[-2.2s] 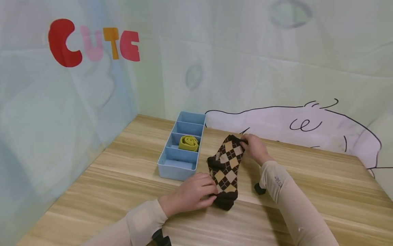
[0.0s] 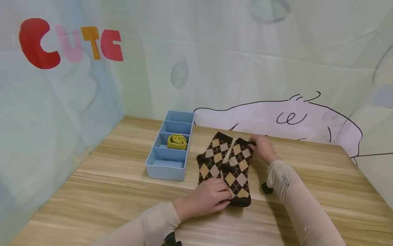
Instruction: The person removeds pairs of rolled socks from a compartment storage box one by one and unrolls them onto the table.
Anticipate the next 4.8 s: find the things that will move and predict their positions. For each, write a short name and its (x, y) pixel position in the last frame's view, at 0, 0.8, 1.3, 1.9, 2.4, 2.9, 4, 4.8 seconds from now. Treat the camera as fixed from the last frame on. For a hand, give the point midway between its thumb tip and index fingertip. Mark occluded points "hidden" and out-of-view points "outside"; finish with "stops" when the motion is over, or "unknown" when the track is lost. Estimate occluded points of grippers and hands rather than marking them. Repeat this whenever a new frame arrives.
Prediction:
brown argyle sock: (237, 172) (234, 176) (225, 197) stops
left hand: (223, 199) (221, 205) (217, 200) (204, 190) (194, 180) (188, 172) (172, 163) (158, 157)
right hand: (240, 144) (238, 147) (239, 146) (238, 144) (237, 142) (227, 140) (201, 141) (182, 142)

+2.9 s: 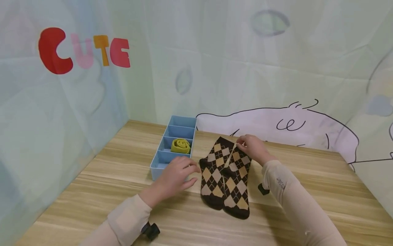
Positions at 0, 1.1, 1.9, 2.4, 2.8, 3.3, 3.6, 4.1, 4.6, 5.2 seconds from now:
left hand: (192, 174) (177, 165) (163, 160) (158, 159) (156, 159) (156, 159) (156, 160) (156, 160) (157, 159) (159, 159)
right hand: (229, 144) (204, 144) (185, 146) (178, 145) (176, 145) (176, 147) (176, 147) (176, 145) (177, 143) (178, 140)

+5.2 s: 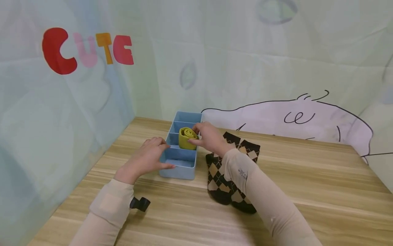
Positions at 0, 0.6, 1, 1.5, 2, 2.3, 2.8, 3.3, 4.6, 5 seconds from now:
pair of yellow socks: (188, 138) (192, 136) (198, 136) (209, 139) (220, 143) (222, 146) (227, 149) (235, 152) (252, 163) (257, 167)
left hand: (165, 157) (171, 155) (174, 153) (182, 155) (189, 157) (196, 159) (204, 160) (208, 162) (219, 168) (222, 169)
right hand: (183, 137) (187, 133) (193, 134) (204, 137) (214, 141) (217, 143) (222, 146) (230, 149) (247, 160) (253, 163)

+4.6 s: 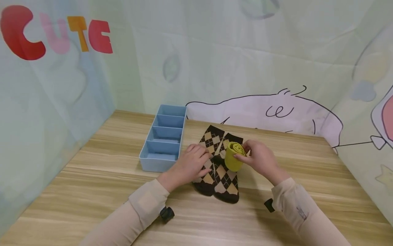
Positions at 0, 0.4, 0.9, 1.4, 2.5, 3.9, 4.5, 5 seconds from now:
pair of yellow socks: (235, 156) (240, 160) (244, 164) (245, 167) (252, 169) (251, 175) (252, 178) (252, 178)
left hand: (203, 162) (206, 163) (214, 164) (223, 167) (240, 170) stops
right hand: (231, 154) (236, 156) (240, 161) (243, 162) (249, 169) (245, 174) (244, 176) (242, 174)

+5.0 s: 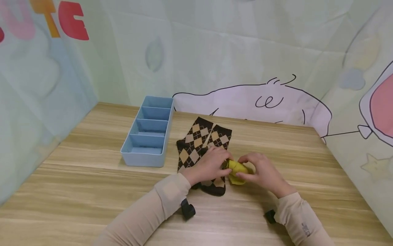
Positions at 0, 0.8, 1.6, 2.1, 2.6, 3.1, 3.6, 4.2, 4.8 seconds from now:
pair of yellow socks: (239, 172) (238, 167) (240, 163) (240, 164) (239, 165) (238, 167) stops
left hand: (225, 164) (220, 162) (224, 172) (223, 174) (222, 176) (222, 178) (221, 180) (222, 186) (221, 188)
right hand: (229, 167) (231, 161) (234, 158) (235, 156) (234, 157) (234, 162) (234, 162) (238, 158) (241, 153)

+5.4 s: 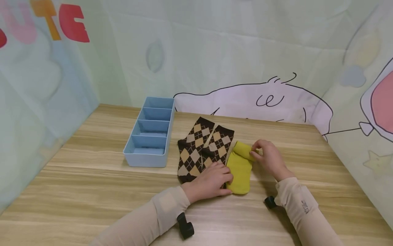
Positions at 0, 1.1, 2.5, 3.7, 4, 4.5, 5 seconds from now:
right hand: (244, 151) (241, 150) (243, 144) (242, 141) (242, 142) (242, 141) (243, 138)

